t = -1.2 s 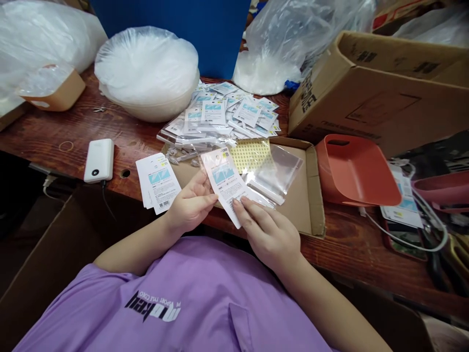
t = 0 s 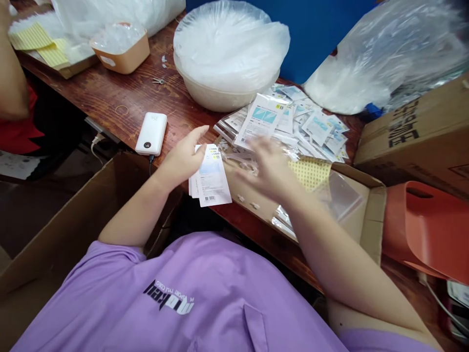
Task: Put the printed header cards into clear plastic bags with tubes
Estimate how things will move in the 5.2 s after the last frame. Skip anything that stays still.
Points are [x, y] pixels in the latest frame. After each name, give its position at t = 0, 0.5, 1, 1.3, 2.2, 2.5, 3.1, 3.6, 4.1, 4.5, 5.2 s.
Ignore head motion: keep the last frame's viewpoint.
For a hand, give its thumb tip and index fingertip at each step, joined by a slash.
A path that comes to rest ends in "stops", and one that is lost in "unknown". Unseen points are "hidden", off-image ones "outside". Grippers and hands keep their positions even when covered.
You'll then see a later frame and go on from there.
printed header card: [213, 178] [222, 190] [344, 258] [355, 270] [357, 277] [300, 252] [274, 200] [248, 182] [244, 173] [242, 151] [278, 125]
clear plastic bag: hidden [336, 204] [336, 204] [340, 201] [369, 183] [305, 188] [279, 186] [252, 159] [244, 163] [242, 153] [276, 127]
left hand: [209, 149]/[214, 127] [212, 158]/[212, 148] unknown
right hand: [235, 172]/[245, 138] [245, 221]/[229, 210] [349, 284]/[363, 282] [360, 300]/[378, 302] [369, 318]/[370, 316] [328, 295]/[319, 291] [272, 236]/[269, 225] [244, 224]/[246, 210] [248, 213]/[261, 184] [250, 178]/[264, 155] [284, 135]/[289, 130]

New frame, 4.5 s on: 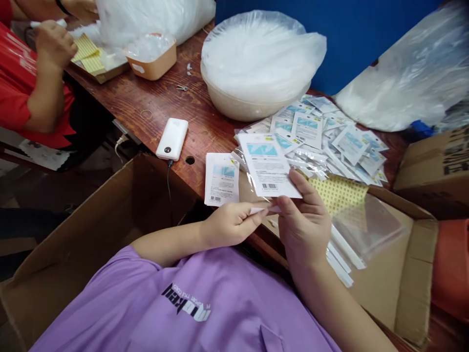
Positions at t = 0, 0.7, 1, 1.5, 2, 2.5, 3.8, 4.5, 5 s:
printed header card: [267, 166] [308, 140] [302, 135] hidden hidden hidden hidden hidden hidden
clear plastic bag: [267, 168] [306, 142] [300, 137] hidden hidden hidden hidden hidden hidden
printed header card: [223, 179] [223, 179] [223, 179] [223, 179] [226, 177] [278, 242] [379, 291] [340, 263] [310, 270]
clear plastic bag: hidden hidden hidden hidden [372, 229] [372, 229] [408, 197] [326, 192] [309, 184]
left hand: [269, 217]/[289, 218] [187, 128]/[158, 104] [230, 162]/[231, 154] [265, 156]/[274, 143] [282, 138]/[284, 131] [330, 191]/[315, 192] [380, 201]/[369, 186] [316, 180]/[330, 177] [295, 175]/[308, 172]
right hand: [274, 196]/[292, 173] [316, 152]/[320, 146] [299, 143]/[306, 135] [236, 210]/[235, 188] [226, 206]/[216, 193] [294, 280]/[282, 265] [377, 328]/[386, 325] [338, 300]/[335, 297] [329, 319]/[318, 313]

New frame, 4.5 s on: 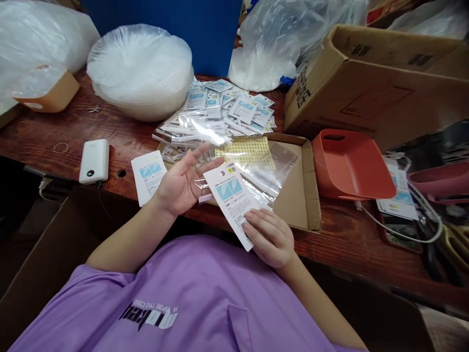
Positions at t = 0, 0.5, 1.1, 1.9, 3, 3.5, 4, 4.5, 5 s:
printed header card: [234, 202] [210, 218] [202, 180] [185, 147] hidden hidden hidden hidden hidden
clear plastic bag: [202, 156] [191, 156] [191, 173] [175, 148] hidden hidden hidden hidden hidden
printed header card: [150, 176] [150, 176] [150, 176] [150, 176] [187, 208] [299, 222] [291, 219] [232, 224] [233, 187]
clear plastic bag: hidden hidden hidden hidden [264, 171] [270, 166] [267, 169] [229, 169] [239, 184]
left hand: [193, 151]/[209, 145] [180, 153]/[196, 147] [186, 168]/[199, 160] [183, 194]/[189, 169] [244, 161]/[237, 163] [256, 154]/[239, 142] [261, 158]/[254, 154] [220, 161]/[223, 152] [221, 175]/[242, 174]
right hand: [247, 229]/[240, 228] [232, 246]/[227, 246] [214, 215]/[201, 205] [186, 181]/[194, 142] [207, 231]/[193, 223] [306, 242]/[313, 236] [299, 244]/[301, 238] [257, 255]/[248, 255] [231, 216]/[220, 200]

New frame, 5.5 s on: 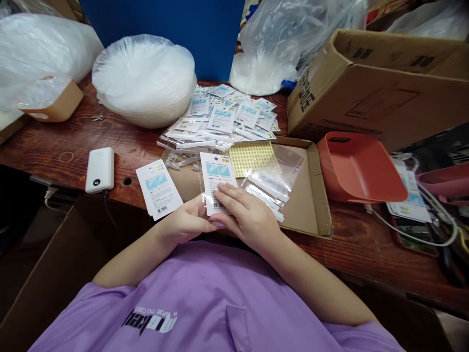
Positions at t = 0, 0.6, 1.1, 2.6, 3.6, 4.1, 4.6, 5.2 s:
printed header card: [219, 182] [218, 117] [203, 126] stops
clear plastic bag: [219, 184] [217, 122] [204, 129] stops
printed header card: [160, 188] [160, 188] [152, 190] [281, 230] [241, 232] [237, 215] [221, 219] [218, 226]
clear plastic bag: hidden hidden [269, 176] [272, 174] [205, 163] [207, 174] [199, 176] [201, 178]
left hand: [219, 228]/[233, 191] [210, 163]/[223, 140] [181, 125]/[183, 117] [262, 170]/[269, 171] [201, 169]/[217, 166] [200, 172]/[217, 169] [192, 215]/[223, 181] [187, 161]/[221, 174]
right hand: [214, 216]/[215, 192] [211, 145]/[208, 134] [166, 213]/[157, 201] [288, 255]/[284, 252] [265, 253]/[260, 253] [254, 237]/[249, 236] [234, 251]/[225, 249] [230, 257]/[225, 256]

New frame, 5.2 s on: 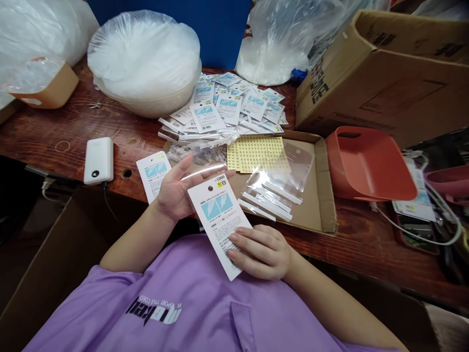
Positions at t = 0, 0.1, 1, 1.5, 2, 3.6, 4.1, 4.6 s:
printed header card: [222, 221] [222, 209] [219, 168] [210, 128] [200, 116] stops
clear plastic bag: [205, 171] [209, 174] [217, 174] [210, 133] [201, 119] stops
printed header card: [155, 175] [155, 175] [155, 175] [155, 175] [160, 180] [305, 207] [285, 220] [260, 227]
clear plastic bag: hidden hidden hidden hidden [275, 173] [306, 155] [301, 143] [247, 149]
left hand: [192, 153]/[228, 167] [195, 154]/[232, 168] [222, 234]/[245, 205] [192, 191]/[196, 172] [147, 174]/[145, 163] [289, 150]/[281, 153] [275, 144]/[281, 143] [234, 148]/[243, 140]
right hand: [235, 253]/[229, 252] [233, 245]/[225, 242] [219, 206]/[232, 169] [211, 157]/[226, 123] [167, 207]/[160, 200] [322, 233]/[310, 221] [301, 249]/[294, 247] [284, 254]/[275, 254]

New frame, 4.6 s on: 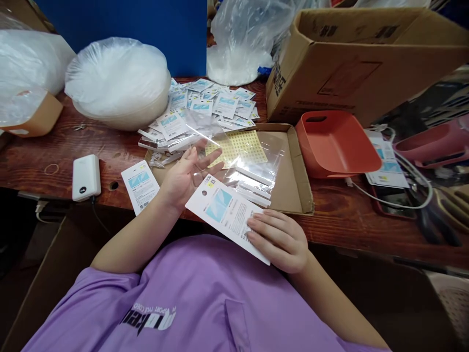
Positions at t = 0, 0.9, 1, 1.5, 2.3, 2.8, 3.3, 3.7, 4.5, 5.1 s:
printed header card: [229, 215] [204, 185] [199, 185] [189, 183] [182, 156] [169, 119] stops
clear plastic bag: [205, 147] [196, 176] [193, 176] [190, 177] [180, 160] [168, 122] stops
printed header card: [141, 186] [141, 186] [141, 186] [141, 186] [141, 186] [141, 186] [143, 196] [150, 196] [163, 192] [156, 173]
clear plastic bag: hidden hidden hidden hidden [183, 193] [86, 195] [72, 182] [69, 184] [113, 173] [151, 174]
left hand: [197, 148]/[206, 140] [201, 189]/[202, 160] [202, 192]/[200, 162] [194, 186]/[194, 169] [180, 193]/[184, 174] [89, 199]/[84, 183] [80, 194]/[75, 182] [74, 186]/[78, 175] [106, 176]/[124, 162] [147, 203]/[163, 184]
right hand: [255, 237]/[246, 238] [224, 213]/[209, 196] [217, 215]/[200, 199] [198, 219]/[186, 201] [170, 182]/[188, 146] [152, 203]/[145, 181] [156, 214]/[150, 210] [161, 217]/[154, 213] [191, 212]/[171, 216] [173, 204]/[157, 177]

